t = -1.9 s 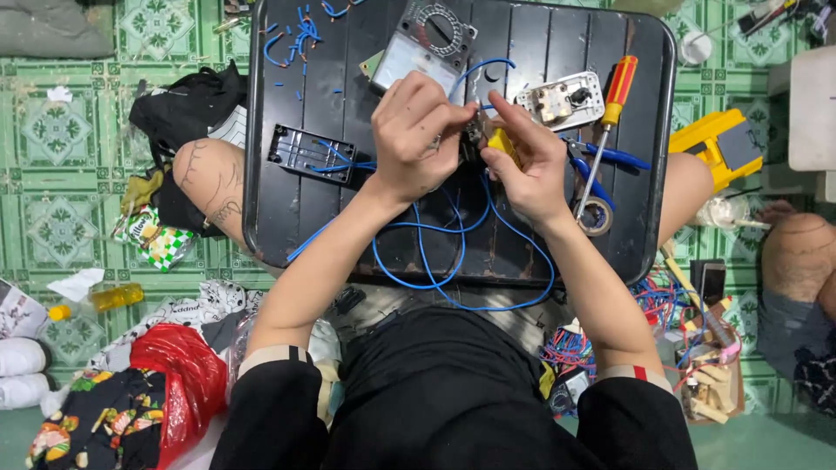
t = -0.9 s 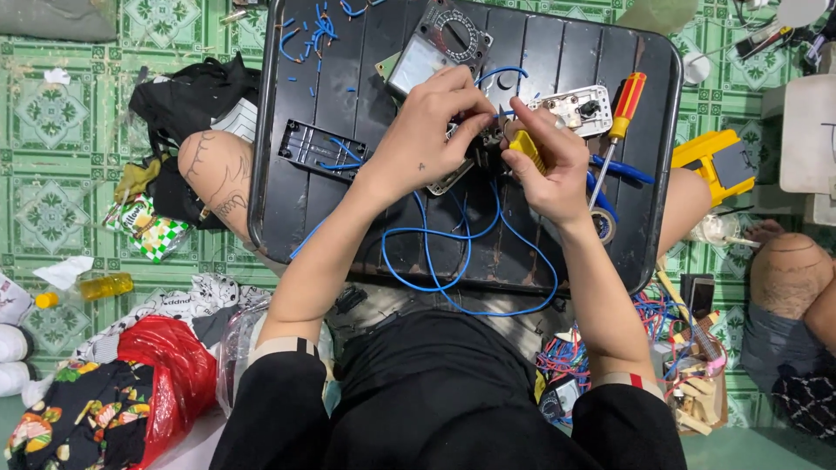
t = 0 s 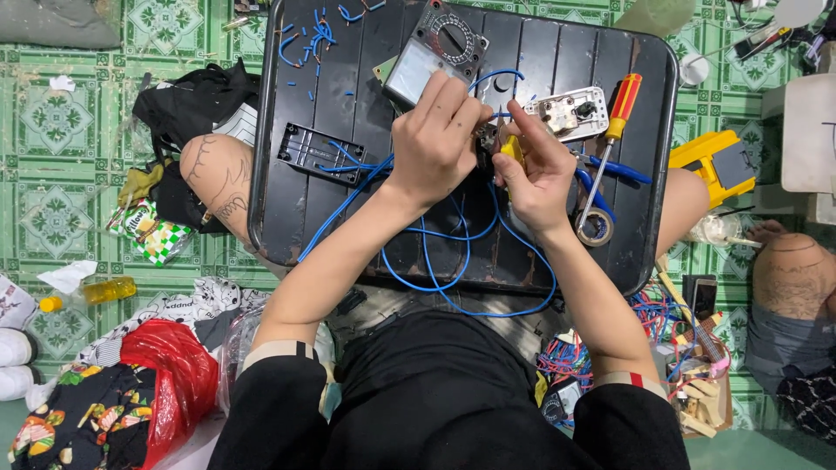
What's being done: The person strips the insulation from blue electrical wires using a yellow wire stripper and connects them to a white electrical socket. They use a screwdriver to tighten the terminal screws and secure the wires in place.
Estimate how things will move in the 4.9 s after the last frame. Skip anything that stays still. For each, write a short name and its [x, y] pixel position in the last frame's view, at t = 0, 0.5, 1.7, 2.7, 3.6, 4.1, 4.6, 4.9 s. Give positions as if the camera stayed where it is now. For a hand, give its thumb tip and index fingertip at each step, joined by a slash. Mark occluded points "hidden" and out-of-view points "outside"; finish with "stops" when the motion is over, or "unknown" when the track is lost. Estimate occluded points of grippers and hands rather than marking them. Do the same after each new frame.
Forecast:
left hand: [477, 95]/[461, 128] [493, 116]/[494, 112] [457, 109]/[469, 126] [485, 110]/[479, 115] [487, 114]/[483, 112] [483, 112]/[481, 113] [493, 118]/[485, 115] [488, 114]/[485, 125]
right hand: [495, 150]/[513, 106] [504, 145]/[521, 101] [506, 154]/[520, 107] [506, 149]/[519, 97] [512, 152]/[521, 102] [514, 156]/[525, 109] [516, 157]/[526, 111] [508, 156]/[517, 111]

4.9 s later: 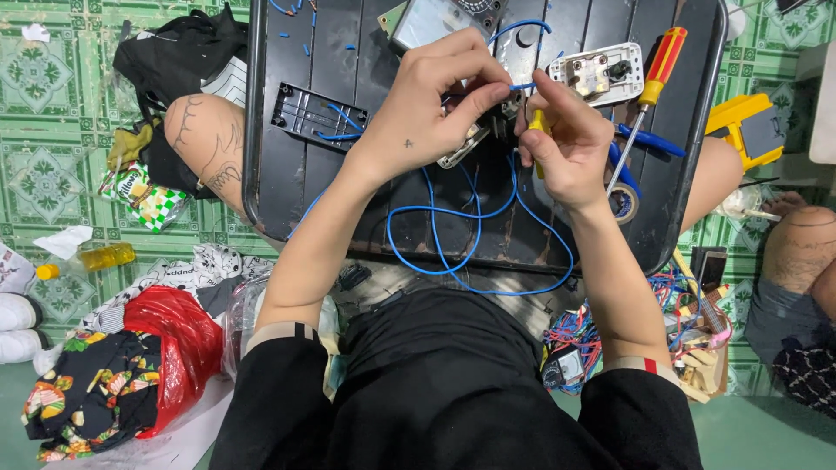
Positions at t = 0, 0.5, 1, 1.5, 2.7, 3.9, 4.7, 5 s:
yellow utility knife: [538, 125] [537, 121] [532, 120] [544, 117] [535, 125] [535, 128] [552, 129] [554, 134]
long blue wire: [432, 209] [427, 211] [426, 212] [421, 216] [437, 213] [434, 216] [414, 221] [447, 220]
left hand: [510, 82]/[505, 96] [506, 74]/[486, 90] [508, 76]/[488, 102] [510, 77]/[511, 83] [499, 73]/[492, 97] [502, 79]/[506, 81] [528, 102]/[504, 127] [530, 108]/[510, 137]
right hand: [527, 129]/[541, 76] [528, 126]/[540, 75] [527, 121]/[542, 69] [526, 112]/[543, 70] [527, 124]/[542, 73] [526, 130]/[544, 74] [537, 130]/[553, 73] [539, 135]/[556, 82]

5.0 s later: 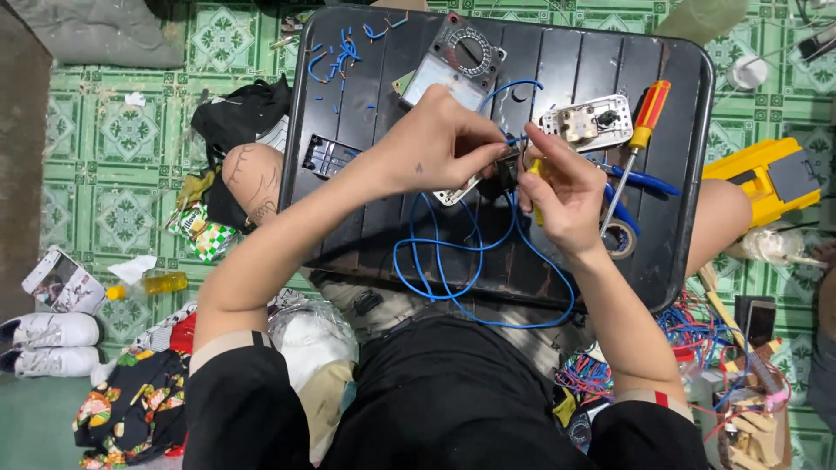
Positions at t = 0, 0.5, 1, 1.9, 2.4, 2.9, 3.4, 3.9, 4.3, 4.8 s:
long blue wire: [436, 243] [436, 239] [435, 237] [424, 232] stops
left hand: [504, 149]/[489, 173] [507, 139]/[516, 128] [501, 135]/[521, 109] [493, 136]/[493, 124] [493, 140]/[496, 125] [494, 139]/[498, 124] [493, 139]/[497, 124] [490, 139]/[495, 127] [491, 138]/[492, 127] [472, 144]/[493, 123]
right hand: [522, 172]/[531, 128] [530, 166]/[544, 117] [542, 150]/[550, 105] [534, 162]/[544, 121] [521, 171]/[534, 122] [521, 171]/[530, 126] [522, 170]/[529, 126] stops

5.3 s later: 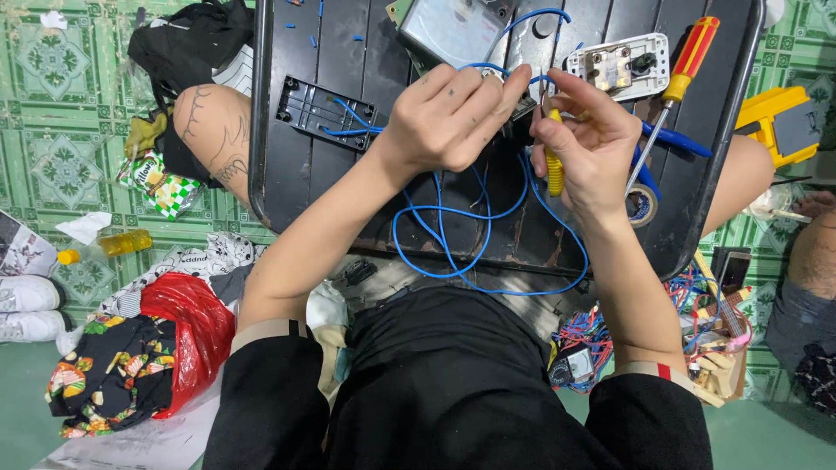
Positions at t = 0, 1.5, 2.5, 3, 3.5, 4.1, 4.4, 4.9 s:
yellow utility knife: [554, 137] [567, 146] [599, 97] [590, 143] stops
left hand: [519, 93]/[527, 62] [542, 79]/[548, 55] [529, 60]/[531, 56] [541, 94]/[526, 95] [530, 97]/[546, 112] [552, 116]/[552, 112] [530, 80]/[527, 87] [532, 86]/[529, 91]
right hand: [540, 124]/[553, 77] [563, 106]/[582, 51] [579, 95]/[598, 78] [568, 97]/[561, 123] [576, 124]/[560, 130] [568, 114]/[561, 136] [700, 111]/[697, 121] [637, 171]/[655, 144]

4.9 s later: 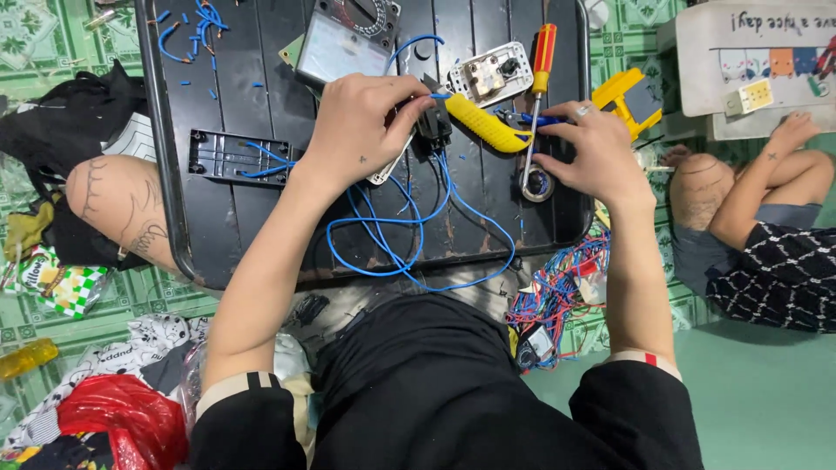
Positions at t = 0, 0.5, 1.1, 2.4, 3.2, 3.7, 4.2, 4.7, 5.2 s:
long blue wire: [375, 221] [370, 222] [356, 229] [355, 222] [361, 222] [364, 224] [364, 219] [361, 223] [356, 225]
blue-handled wire cutters: [542, 125] [563, 146] [414, 88] [406, 91] [422, 103] [436, 104] [484, 96] [518, 130] [511, 117]
left hand: [428, 98]/[427, 103] [421, 95]/[422, 104] [389, 69]/[393, 84] [418, 77]/[385, 93] [427, 98]/[393, 124] [437, 84]/[412, 124] [402, 64]/[360, 91] [386, 51]/[406, 58] [393, 61]/[413, 57]
right hand: [533, 155]/[540, 131] [569, 161]/[583, 142] [439, 87]/[431, 121] [433, 98]/[431, 128] [441, 99]/[435, 123] [460, 90]/[447, 131] [500, 94]/[502, 133] [515, 133]/[535, 138] [524, 121]/[542, 130]

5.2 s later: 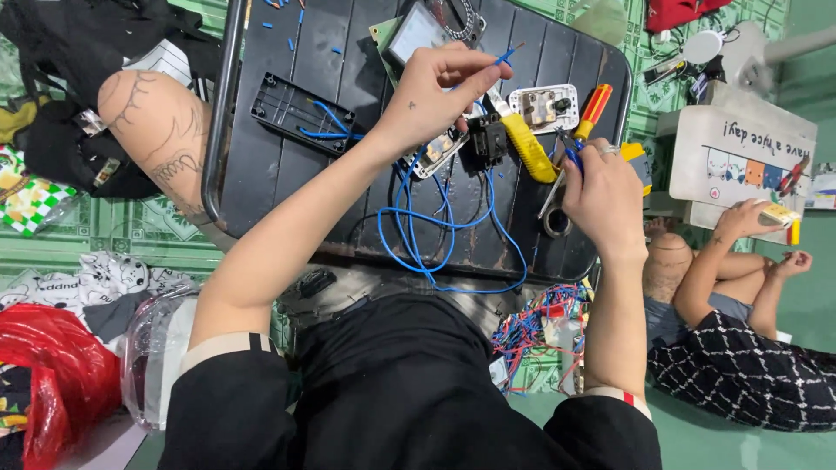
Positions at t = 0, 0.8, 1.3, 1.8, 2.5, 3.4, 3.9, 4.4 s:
long blue wire: [408, 213] [407, 213] [409, 214] [419, 212] [424, 192] [439, 213] [433, 209] [423, 222]
blue-handled wire cutters: [572, 154] [573, 171] [573, 168] [593, 113] [557, 66] stops
left hand: [498, 73]/[511, 75] [501, 85]/[513, 88] [500, 88]/[513, 90] [504, 69]/[517, 63] [489, 62]/[500, 65] [505, 118]/[511, 108] [512, 138]/[506, 107] [437, 176]/[436, 129]
right hand: [570, 162]/[582, 174] [558, 167]/[589, 197] [560, 171]/[579, 171] [570, 117]/[584, 112] [582, 43]/[596, 49] [524, 115]/[527, 106] [529, 110]/[532, 112] [486, 173]/[504, 143]

